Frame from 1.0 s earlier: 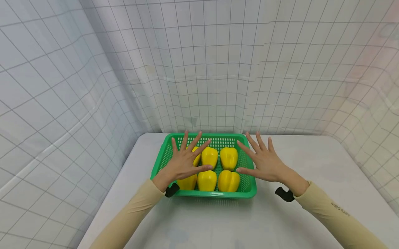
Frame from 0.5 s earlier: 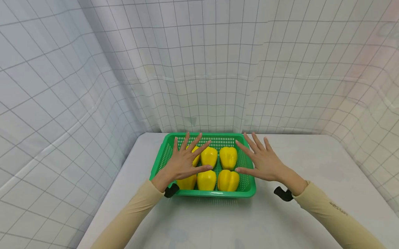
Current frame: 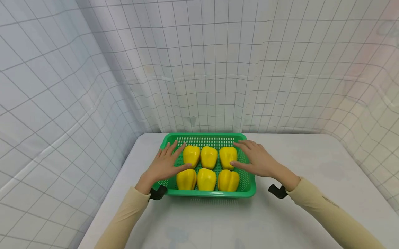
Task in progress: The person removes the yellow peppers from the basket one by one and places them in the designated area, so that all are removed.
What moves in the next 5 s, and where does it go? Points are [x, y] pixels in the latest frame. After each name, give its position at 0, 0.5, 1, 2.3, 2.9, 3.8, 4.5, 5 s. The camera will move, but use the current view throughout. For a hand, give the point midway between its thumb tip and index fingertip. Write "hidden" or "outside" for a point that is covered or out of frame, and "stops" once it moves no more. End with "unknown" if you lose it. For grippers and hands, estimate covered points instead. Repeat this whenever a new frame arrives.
yellow bell pepper: [228, 181] [228, 181] [228, 181] [228, 181] [228, 181] [228, 175] [228, 165] [233, 161]
left hand: [181, 155] [158, 159] stops
right hand: [226, 154] [219, 159] [217, 162] [215, 175] [214, 176] [216, 168] [218, 159] [223, 153]

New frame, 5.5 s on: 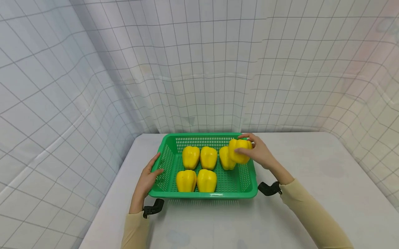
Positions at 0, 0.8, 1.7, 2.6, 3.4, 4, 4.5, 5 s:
yellow bell pepper: [240, 151] [262, 138] [264, 146] [261, 150] stops
right hand: [231, 144] [256, 131] [258, 139] [255, 143] [254, 143] [257, 140] [250, 129] [221, 147]

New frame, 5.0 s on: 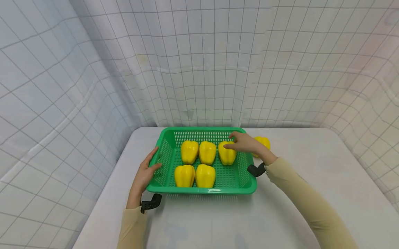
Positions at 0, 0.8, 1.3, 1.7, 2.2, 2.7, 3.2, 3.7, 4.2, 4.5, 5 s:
yellow bell pepper: [227, 153] [227, 153] [227, 154] [226, 154] [226, 153] [226, 147] [229, 141] [237, 135] [246, 132] [253, 130] [269, 131]
right hand: [220, 142] [217, 144] [217, 145] [217, 145] [217, 143] [218, 140] [221, 134] [230, 128] [240, 124] [248, 123] [263, 124]

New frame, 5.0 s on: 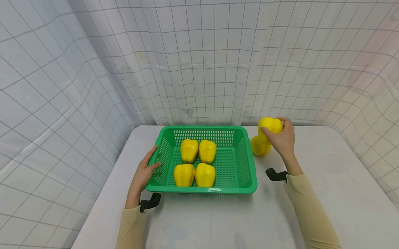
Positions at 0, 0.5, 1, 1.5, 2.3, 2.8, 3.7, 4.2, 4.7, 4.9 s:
yellow bell pepper: [270, 130] [278, 133] [283, 137] [283, 141] [281, 144] stops
right hand: [264, 123] [272, 127] [277, 131] [279, 135] [277, 137] [276, 136] [276, 136] [277, 130] [256, 123] [242, 127]

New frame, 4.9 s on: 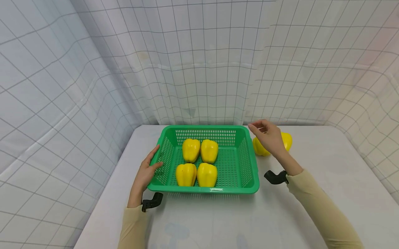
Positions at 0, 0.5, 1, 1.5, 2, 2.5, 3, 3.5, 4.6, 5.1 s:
yellow bell pepper: [207, 175] [207, 175] [207, 175] [207, 175] [207, 175] [207, 175] [207, 175] [207, 174] [213, 156] [221, 148]
right hand: [244, 126] [217, 144] [204, 158] [200, 165] [197, 167] [197, 168] [197, 169] [197, 169] [205, 150] [214, 141]

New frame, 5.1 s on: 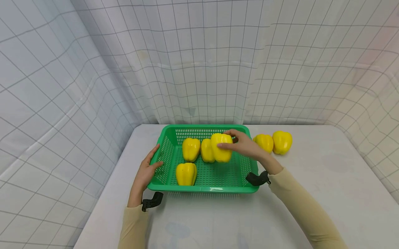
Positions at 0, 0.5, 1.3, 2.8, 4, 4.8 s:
yellow bell pepper: [221, 147] [237, 140] [266, 135] [306, 137] [302, 145] [301, 145]
right hand: [214, 141] [229, 134] [262, 126] [304, 131] [303, 141] [302, 142]

